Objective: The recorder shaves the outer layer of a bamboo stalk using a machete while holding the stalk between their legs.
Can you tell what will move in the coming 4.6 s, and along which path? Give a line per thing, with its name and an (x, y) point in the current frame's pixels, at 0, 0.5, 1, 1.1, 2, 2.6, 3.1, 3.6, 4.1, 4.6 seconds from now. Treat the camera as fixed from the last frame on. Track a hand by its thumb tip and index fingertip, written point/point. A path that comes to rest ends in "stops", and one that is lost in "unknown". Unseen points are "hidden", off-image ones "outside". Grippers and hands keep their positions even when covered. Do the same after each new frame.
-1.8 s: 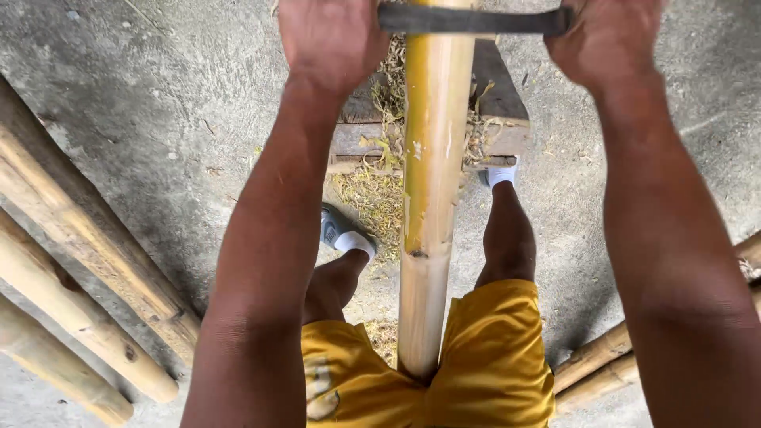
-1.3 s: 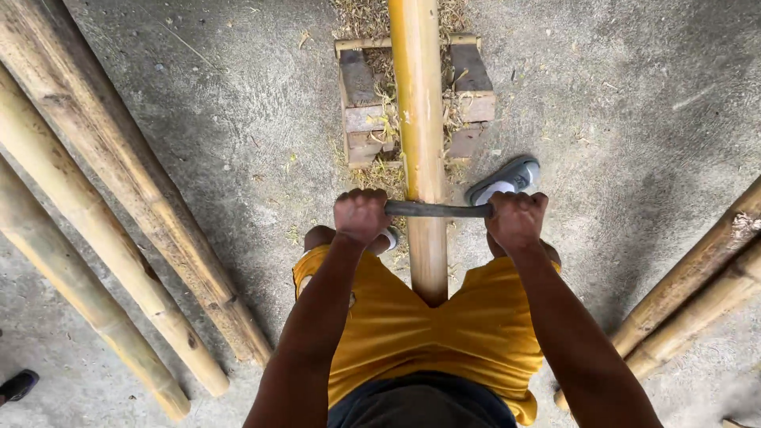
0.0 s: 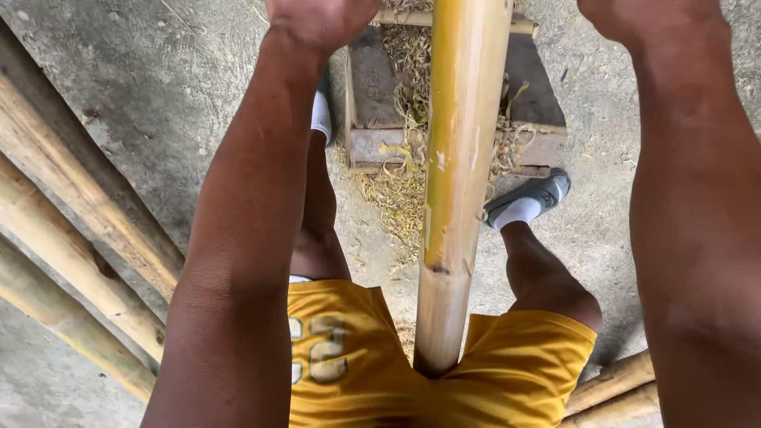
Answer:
machete with dark blade: hidden (494, 24) (474, 221) (474, 212) (470, 234) (467, 246) (471, 251) (476, 251) (469, 233) (465, 254)

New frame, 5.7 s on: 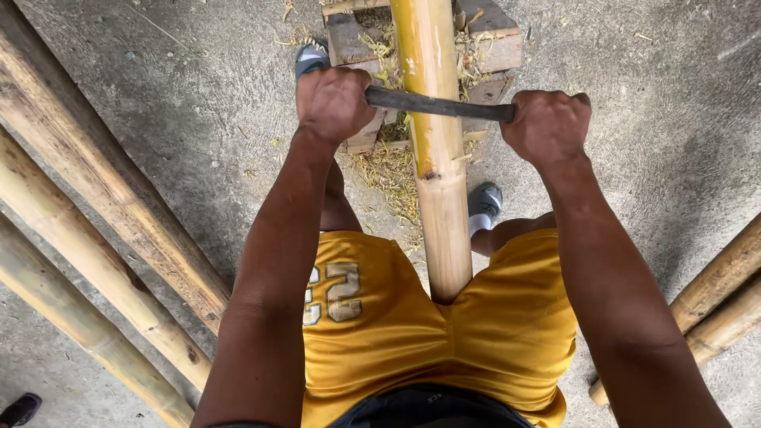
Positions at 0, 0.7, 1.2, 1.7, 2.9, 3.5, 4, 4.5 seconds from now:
machete with dark blade: (439, 106) outside outside outside outside hidden hidden outside
right hand: (509, 108)/(519, 121) outside outside outside outside unknown

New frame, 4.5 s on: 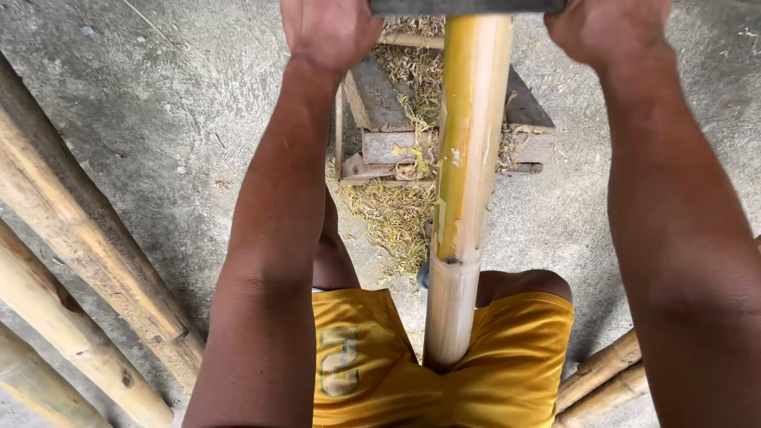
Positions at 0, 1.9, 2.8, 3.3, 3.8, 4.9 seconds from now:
machete with dark blade: (467, 5) (483, 19) (459, 133) hidden hidden (461, 192)
left hand: (365, 27)/(359, 35) (381, 14)/(368, 27) (382, 134)/(374, 132) unknown
right hand: (548, 20)/(555, 37) (578, 34)/(580, 39) (552, 134)/(551, 138) unknown

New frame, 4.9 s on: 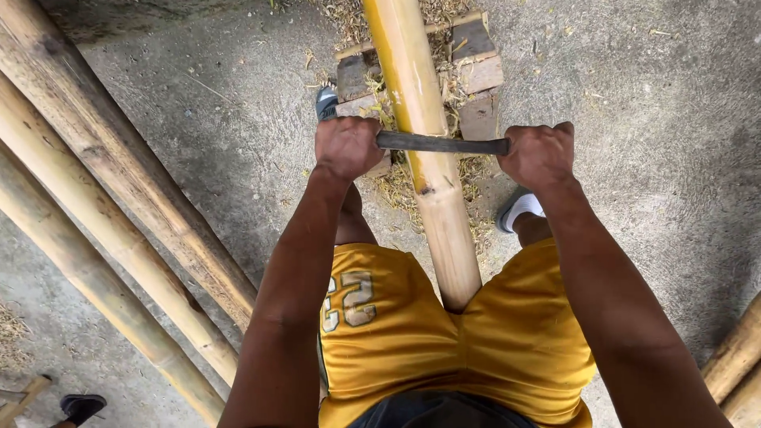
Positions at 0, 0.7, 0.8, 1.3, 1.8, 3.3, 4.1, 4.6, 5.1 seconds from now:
machete with dark blade: (442, 144) (444, 110) (444, 139) outside (432, 3) (473, 172) (400, 251) (381, 222) (386, 218)
partly shaved yellow bamboo stalk: (415, 97) (415, 97) (415, 97) (415, 97) (415, 97) (417, 102) (374, 137) (356, 133) (356, 133)
left hand: (375, 136)/(371, 141) (374, 116)/(370, 121) (377, 126)/(371, 131) (346, 4)/(344, 8) unknown
right hand: (502, 145)/(511, 151) (506, 119)/(517, 122) (507, 126)/(515, 133) outside outside (528, 226)/(550, 229) (458, 267)/(485, 254) (431, 247)/(469, 231) (421, 228)/(461, 211)

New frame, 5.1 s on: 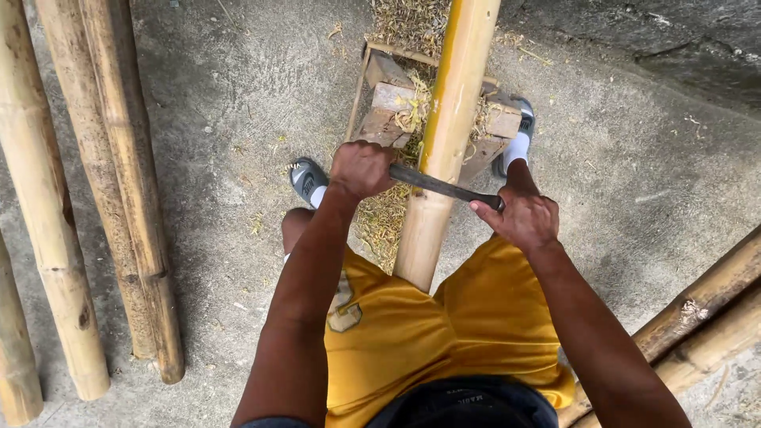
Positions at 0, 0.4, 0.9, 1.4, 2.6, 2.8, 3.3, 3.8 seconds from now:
machete with dark blade: (440, 187) (458, 113) (475, 5) outside (449, 137) (452, 100) (460, 4) outside
left hand: (395, 167)/(383, 171) (399, 96)/(386, 108) (409, 5)/outside outside (389, 138)/(384, 141) (385, 102)/(381, 107) (385, 4)/(382, 7) (385, 9)/(380, 8)
right hand: (473, 206)/(503, 207) (492, 132)/(523, 128) (520, 26)/(557, 29) outside (482, 148)/(517, 138) (487, 113)/(524, 105) (505, 25)/(549, 24) (495, 3)/outside

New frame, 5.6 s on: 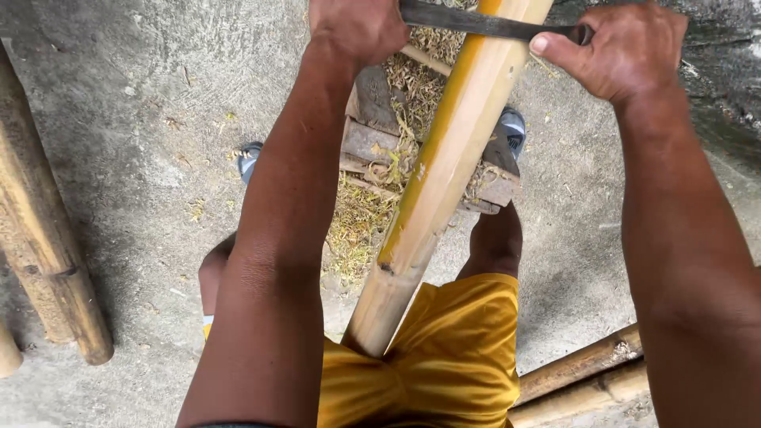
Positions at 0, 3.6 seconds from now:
machete with dark blade: (487, 25) (465, 66)
left hand: (400, 22)/(392, 17) (432, 58)/(409, 41)
right hand: (536, 63)/(592, 60) (494, 90)/(518, 105)

